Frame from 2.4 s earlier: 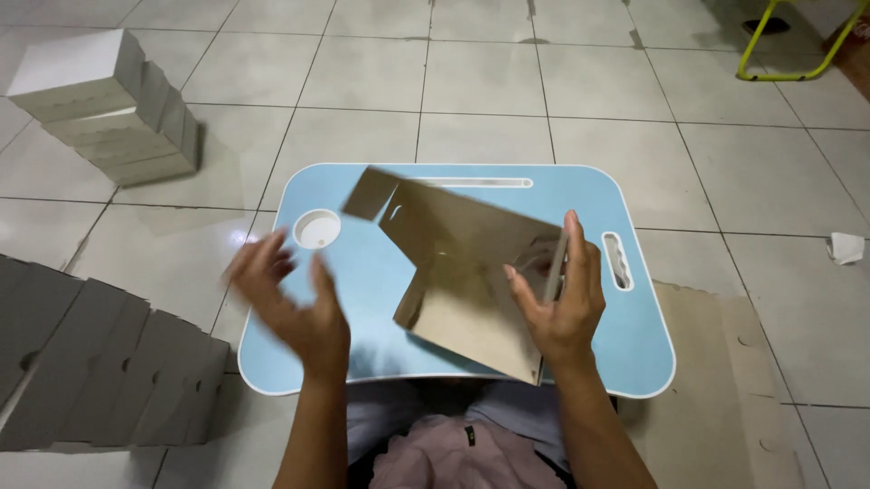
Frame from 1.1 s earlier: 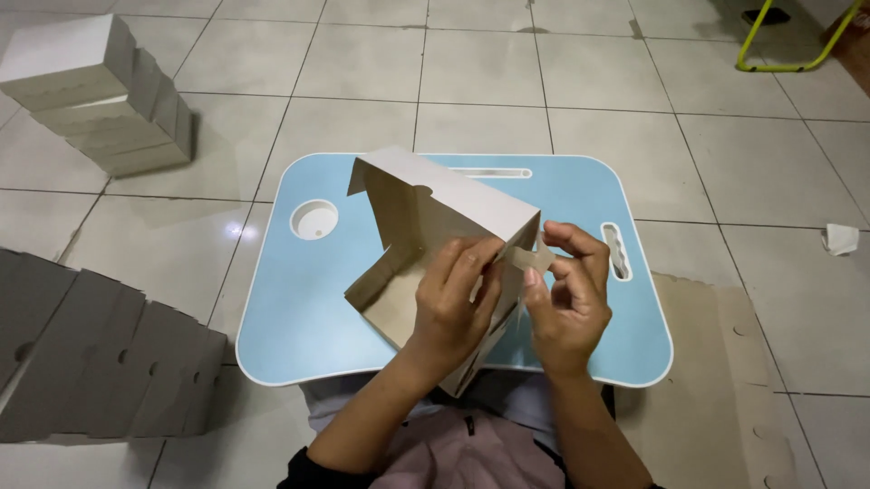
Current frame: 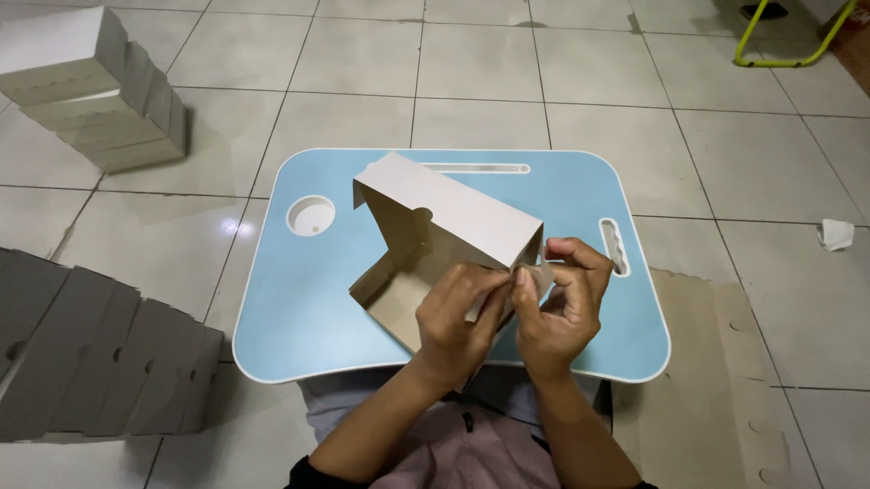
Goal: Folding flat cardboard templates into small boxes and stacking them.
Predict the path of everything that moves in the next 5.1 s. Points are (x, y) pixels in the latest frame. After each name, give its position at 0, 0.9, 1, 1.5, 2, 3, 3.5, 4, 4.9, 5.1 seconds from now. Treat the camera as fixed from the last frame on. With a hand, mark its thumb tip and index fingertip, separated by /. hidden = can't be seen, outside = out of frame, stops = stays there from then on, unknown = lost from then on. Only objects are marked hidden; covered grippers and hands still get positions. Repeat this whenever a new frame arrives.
white folded cardboard box: (442, 258) (426, 265) (424, 268) (463, 264) (505, 271) (515, 280) (509, 276) (509, 276) (521, 272) (520, 275)
left hand: (509, 280)/(510, 274) (495, 276)/(500, 259) (496, 276)/(501, 258) (442, 268)/(424, 232) (466, 263)/(427, 218) (455, 274)/(450, 259) (455, 267)/(446, 264) (463, 270)/(454, 270) (464, 287)/(422, 208) (451, 248)/(427, 195)
right hand: (520, 265)/(530, 277) (510, 278)/(518, 274) (504, 276)/(511, 269) (532, 247)/(549, 234) (554, 272)/(573, 261) (491, 257)/(487, 257) (486, 277)/(472, 271) (482, 284)/(474, 277) (465, 260)/(470, 244) (466, 272)/(458, 266)

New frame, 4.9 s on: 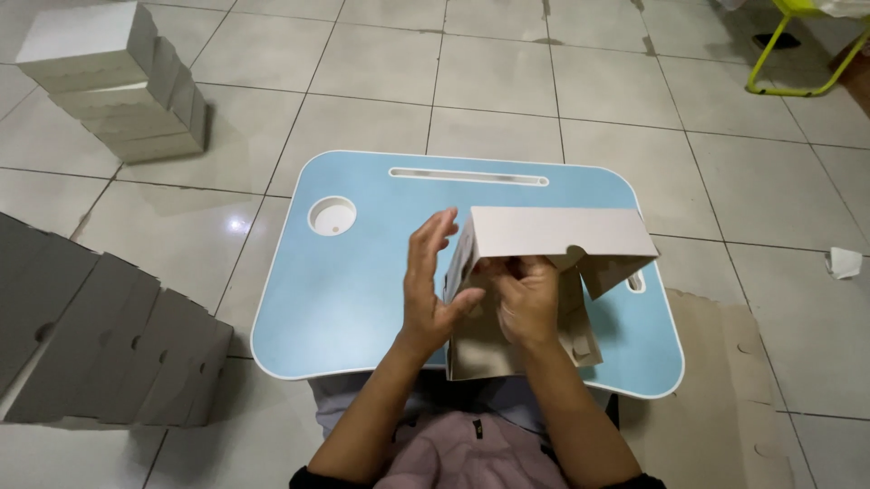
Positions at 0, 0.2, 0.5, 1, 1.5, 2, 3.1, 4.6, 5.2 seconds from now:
white folded cardboard box: (541, 278) (539, 281) (521, 277) (508, 284) (492, 313) (490, 315) (472, 290) outside outside
left hand: (487, 289)/(450, 210) (473, 251)/(454, 199) (447, 240)/(435, 190) (420, 273)/(430, 230) (407, 294)/(429, 255) (447, 331)/(451, 306) (425, 343)/(439, 300) outside (327, 293)/(304, 257)
right hand: (483, 265)/(488, 250) (483, 277)/(476, 271) (626, 307)/(639, 299) (578, 283)/(572, 260) (562, 309)/(549, 273) (574, 347)/(585, 307) (516, 342)/(516, 305) outside (323, 286)/(308, 256)

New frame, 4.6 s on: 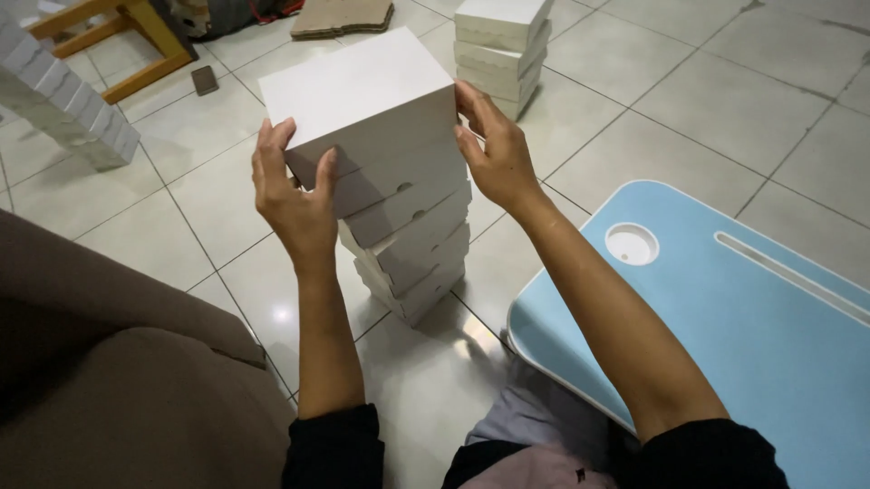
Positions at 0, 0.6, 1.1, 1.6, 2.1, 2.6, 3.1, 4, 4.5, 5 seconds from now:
white folded cardboard box: (362, 106) (402, 118) hidden hidden hidden hidden hidden hidden hidden hidden
flat brown cardboard template: outside outside outside outside outside outside outside (801, 397) outside outside
left hand: (336, 156)/(291, 124) (590, 301)/(591, 261) (833, 445)/(839, 398) outside outside outside outside (735, 274)/(721, 213) (617, 450)/(650, 416) (678, 409)/(712, 387)
right hand: (462, 134)/(455, 79) (599, 294)/(606, 263) outside outside outside outside outside (784, 425)/(790, 385) outside outside

